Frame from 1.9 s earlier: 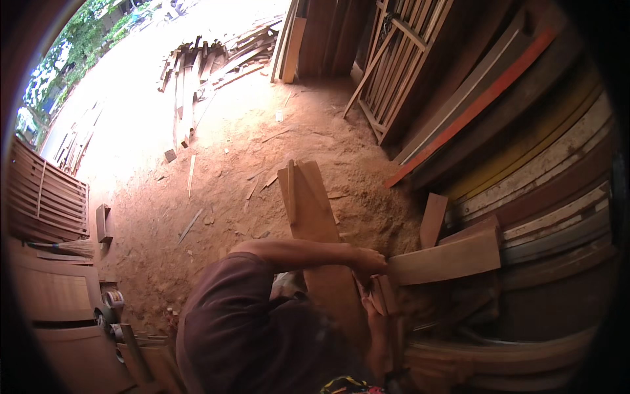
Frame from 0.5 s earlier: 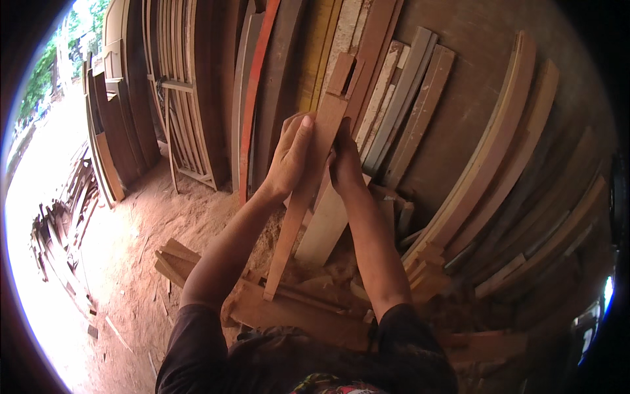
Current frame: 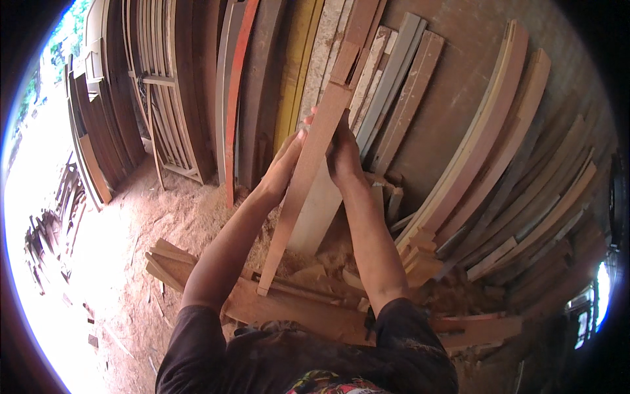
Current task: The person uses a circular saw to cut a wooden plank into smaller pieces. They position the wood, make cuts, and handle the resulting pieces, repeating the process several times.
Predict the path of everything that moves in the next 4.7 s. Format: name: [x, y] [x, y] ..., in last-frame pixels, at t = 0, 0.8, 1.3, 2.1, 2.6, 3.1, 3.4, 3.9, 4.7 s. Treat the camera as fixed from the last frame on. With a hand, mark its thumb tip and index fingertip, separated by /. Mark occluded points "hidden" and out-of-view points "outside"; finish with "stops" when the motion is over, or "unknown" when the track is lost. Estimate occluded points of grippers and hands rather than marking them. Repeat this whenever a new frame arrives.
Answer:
slotted wooden plank: [310, 163] [300, 161] [294, 230] [274, 241] [268, 242] [274, 245] [278, 251] [263, 254] [267, 232]
left hand: [298, 131]/[312, 140] [280, 139]/[304, 150] [301, 164]/[295, 149] [276, 188]/[258, 170] [235, 223]/[238, 206] [262, 276]/[259, 258] [255, 280]/[261, 267] [252, 285]/[257, 271] [252, 302]/[259, 282]
right hand: [339, 112]/[318, 111] [285, 248]/[285, 230] [281, 264]/[285, 254] [283, 268]/[286, 257] [272, 281]/[278, 272] [277, 284]/[283, 272] [282, 293]/[286, 278] [281, 303]/[280, 283] [282, 302]/[282, 283]

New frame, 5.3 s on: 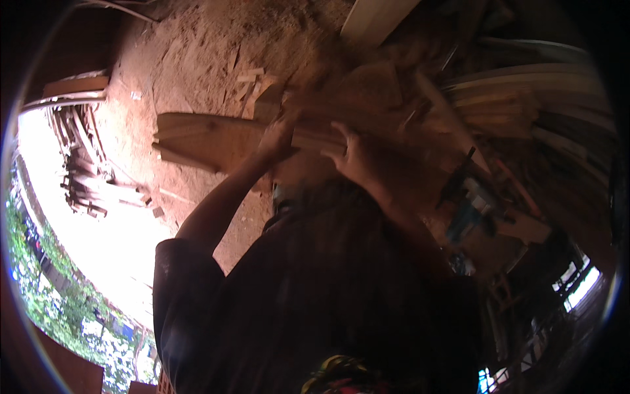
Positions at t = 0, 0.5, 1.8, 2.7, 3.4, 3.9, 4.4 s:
slotted wooden plank: [320, 133] [362, 217] [362, 217] hidden hidden hidden hidden
teal circular saw with wooden guide: [472, 207] [472, 207] [385, 135] [370, 183] [348, 181] [345, 181] [343, 182]
left hand: [298, 145]/[299, 108] [275, 160]/[256, 147] [485, 207]/[492, 177] [384, 160]/[362, 114] [305, 138]/[289, 140] [304, 138]/[304, 146] [303, 139]/[307, 148]
right hand: [333, 149]/[335, 120] [471, 213]/[482, 202] [410, 236]/[410, 215] [383, 242]/[381, 222] [374, 251]/[363, 223] [375, 249]/[368, 231] [372, 250]/[365, 231]

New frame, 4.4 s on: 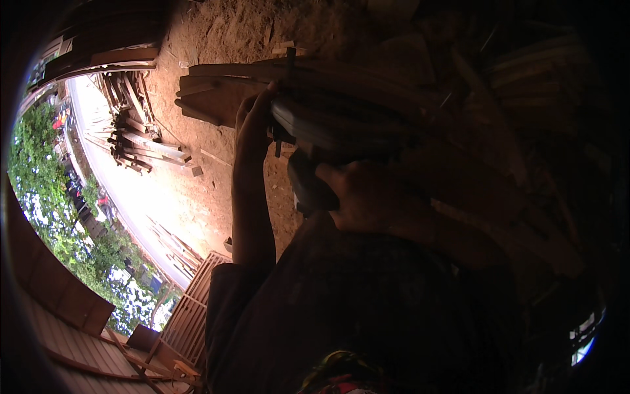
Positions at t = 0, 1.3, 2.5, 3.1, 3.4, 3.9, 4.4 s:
teal circular saw with wooden guide: [328, 136] [314, 133] [302, 128] [295, 128] [291, 126] [288, 126] [284, 127]
left hand: [271, 84]/[283, 96] [259, 84]/[267, 87] [248, 84]/[261, 92] [242, 84]/[256, 92] [240, 84]/[254, 93] [236, 85]/[251, 90] [234, 87]/[249, 89]
right hand: [335, 208]/[329, 183] [320, 206]/[316, 182] [308, 198]/[303, 178] [302, 196]/[296, 176] [300, 195]/[295, 176] [295, 194]/[290, 176] [292, 195]/[287, 174]

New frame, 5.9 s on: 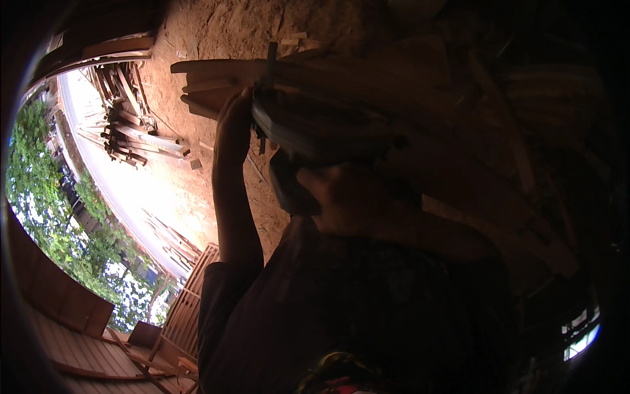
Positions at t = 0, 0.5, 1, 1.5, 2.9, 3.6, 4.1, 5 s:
teal circular saw with wooden guide: [310, 138] [284, 126] [219, 129] [268, 194] [472, 172] [456, 168] [423, 174] [391, 197]
left hand: [239, 91]/[256, 93] [227, 92]/[233, 80] [163, 125]/[154, 110] [189, 183]/[178, 167] [310, 107]/[307, 103] [315, 109]/[311, 106] [281, 109]/[277, 102] [443, 170]/[452, 151]
right hand: [318, 208]/[313, 188] [288, 194]/[278, 166] [233, 193]/[221, 173] [289, 260]/[272, 243] [487, 196]/[496, 185] [466, 199]/[478, 181] [418, 219]/[432, 201] [386, 223]/[387, 204]

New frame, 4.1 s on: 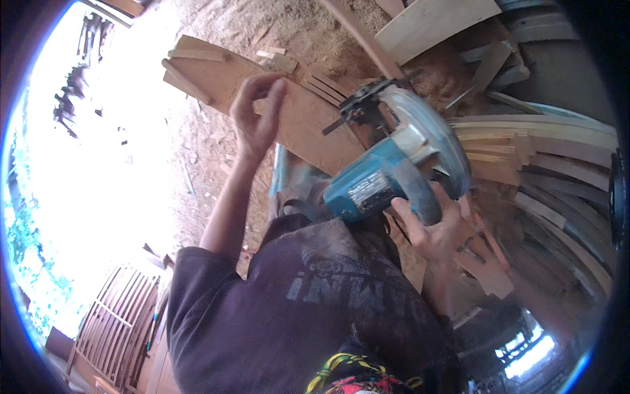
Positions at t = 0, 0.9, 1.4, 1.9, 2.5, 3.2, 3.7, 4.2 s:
teal circular saw with wooden guide: [404, 163] [370, 184] [363, 155] [350, 151] [341, 145] [334, 139] [326, 136] [317, 132]
left hand: [283, 87]/[279, 80] [415, 165]/[422, 152] [339, 98]/[331, 60] [306, 86]/[306, 92] [292, 80]/[286, 95] [290, 73]/[288, 89] [277, 71]/[278, 85] [266, 68]/[270, 81]
right hand: [398, 202]/[409, 188] [361, 211]/[361, 194] [350, 218]/[346, 189] [347, 219]/[343, 195] [340, 213]/[338, 190] [328, 209]/[328, 186] [321, 206]/[322, 182] [312, 202]/[313, 175]

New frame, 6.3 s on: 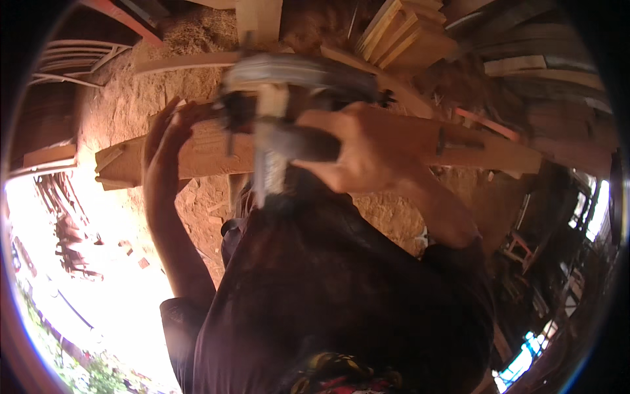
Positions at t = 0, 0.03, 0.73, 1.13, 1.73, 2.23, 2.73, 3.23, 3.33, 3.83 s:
slotted wooden plank: [209, 111] [209, 111] [209, 111] [209, 111] [209, 111] [209, 111] [209, 111] [172, 109] [172, 109] [51, 194]
teal circular saw with wooden guide: [290, 110] [308, 102] [396, 120] [420, 121] [393, 111] [387, 110] [371, 110] stops
left hand: [164, 116]/[173, 100] [174, 113]/[184, 99] [295, 119]/[286, 106] [387, 150]/[389, 121] [395, 159]/[395, 126] [388, 158]/[387, 130] [198, 140]/[185, 134] [211, 107]/[206, 86] [214, 106]/[209, 85] [159, 127]/[152, 93]
right hand: [291, 163]/[287, 133] [311, 152]/[310, 124] [398, 147]/[397, 126] [394, 150]/[390, 132] [445, 147]/[447, 137] [465, 140]/[468, 131] [455, 84]/[458, 75] [229, 106]/[223, 86] [224, 105]/[221, 88] [175, 119]/[173, 90]

